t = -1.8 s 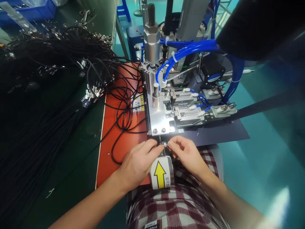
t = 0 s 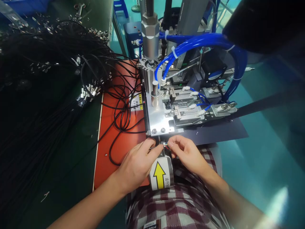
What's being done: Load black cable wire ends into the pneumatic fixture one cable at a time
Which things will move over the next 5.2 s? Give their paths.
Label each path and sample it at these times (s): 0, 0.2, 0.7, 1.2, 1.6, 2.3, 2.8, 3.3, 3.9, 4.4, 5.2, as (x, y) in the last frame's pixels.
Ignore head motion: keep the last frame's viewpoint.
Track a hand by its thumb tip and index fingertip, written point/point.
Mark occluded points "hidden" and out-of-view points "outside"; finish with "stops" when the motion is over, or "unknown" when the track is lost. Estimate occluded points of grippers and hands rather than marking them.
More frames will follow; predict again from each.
left hand: (156, 153)/(162, 146) (156, 153)/(162, 147) (153, 152)/(161, 147) (152, 153)/(162, 147) (152, 152)/(161, 147) (153, 152)/(161, 148) (154, 152)/(162, 146) (154, 152)/(162, 147) (154, 152)/(162, 149) (153, 153)/(163, 148) (150, 160)/(161, 148)

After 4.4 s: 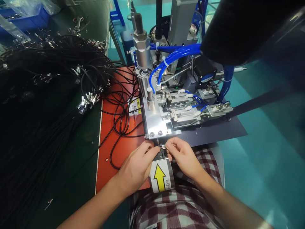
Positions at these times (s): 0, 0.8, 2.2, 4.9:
black cable with stripped wire ends: (101, 146) (101, 146) (101, 146) (125, 145)
left hand: (152, 156)/(162, 151) (151, 163)/(161, 151) (132, 184)/(134, 163) outside
right hand: (166, 142)/(168, 150) (165, 143)/(168, 151) (176, 156)/(178, 161) (158, 209)/(159, 219)

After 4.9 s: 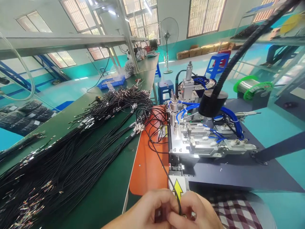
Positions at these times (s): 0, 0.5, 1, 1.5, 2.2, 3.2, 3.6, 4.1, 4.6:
black cable with stripped wire ends: (157, 153) (156, 142) (145, 150) (143, 155) (147, 151) (145, 153) stops
left hand: (173, 218)/(171, 211) (159, 139)/(159, 138) (153, 179)/(151, 190) (179, 187)/(182, 176) (187, 174)/(190, 168) (191, 179)/(184, 182) (190, 174)/(186, 176) (185, 167)/(185, 171) (182, 168)/(183, 175)
right hand: (175, 209)/(175, 216) (188, 209)/(177, 210) (194, 170)/(189, 174) (184, 180)/(184, 181) (192, 171)/(192, 176) (190, 175)/(190, 177) (187, 177)/(188, 184) (189, 174)/(189, 180) (187, 174)/(187, 179)

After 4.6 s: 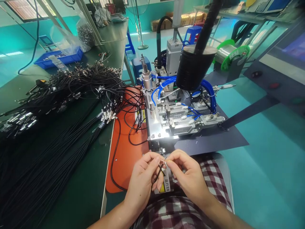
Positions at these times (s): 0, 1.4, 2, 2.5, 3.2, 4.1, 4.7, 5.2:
left hand: (161, 157)/(163, 164) (168, 166)/(167, 172) (169, 168)/(159, 169) (168, 166)/(157, 167) (162, 164)/(157, 169) (165, 164)/(157, 166) (166, 165)/(157, 168) (163, 160)/(160, 168)
right hand: (167, 161)/(167, 166) (172, 164)/(170, 165) (176, 162)/(174, 165) (172, 168)/(171, 168) (170, 171)/(167, 170) (165, 164)/(167, 169) (164, 163)/(167, 167) (162, 168)/(164, 175)

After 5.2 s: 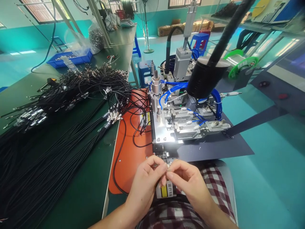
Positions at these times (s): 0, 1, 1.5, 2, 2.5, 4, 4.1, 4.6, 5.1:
black cable with stripped wire ends: (119, 153) (122, 150) (123, 150) (123, 150) (124, 149) (126, 149) stops
left hand: (169, 163)/(165, 171) (166, 162)/(166, 166) (167, 162)/(167, 165) (169, 166)/(166, 170) (168, 165)/(167, 167) (170, 165)/(165, 166) (170, 166)/(167, 168) (174, 170)/(171, 172) (171, 167)/(168, 169)
right hand: (167, 171)/(169, 178) (169, 164)/(170, 167) (172, 163)/(174, 168) (171, 164)/(175, 171) (174, 166)/(176, 173) (172, 162)/(173, 170) (172, 162)/(173, 169) (178, 160)/(180, 164) (172, 165)/(174, 171)

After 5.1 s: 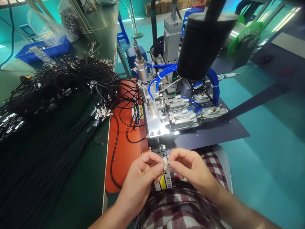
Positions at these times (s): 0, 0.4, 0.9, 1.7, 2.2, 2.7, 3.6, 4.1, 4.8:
left hand: (166, 163)/(163, 166) (167, 165)/(164, 166) (172, 172)/(168, 171) (166, 162)/(163, 166) (169, 166)/(164, 170) (169, 166)/(166, 171) (166, 161)/(161, 165) (168, 163)/(164, 168) (167, 165)/(165, 166)
right hand: (167, 162)/(170, 166) (168, 162)/(169, 166) (169, 163)/(171, 170) (167, 160)/(170, 166) (168, 161)/(170, 167) (169, 160)/(171, 168) (167, 162)/(168, 165) (176, 168)/(171, 172) (166, 164)/(171, 168)

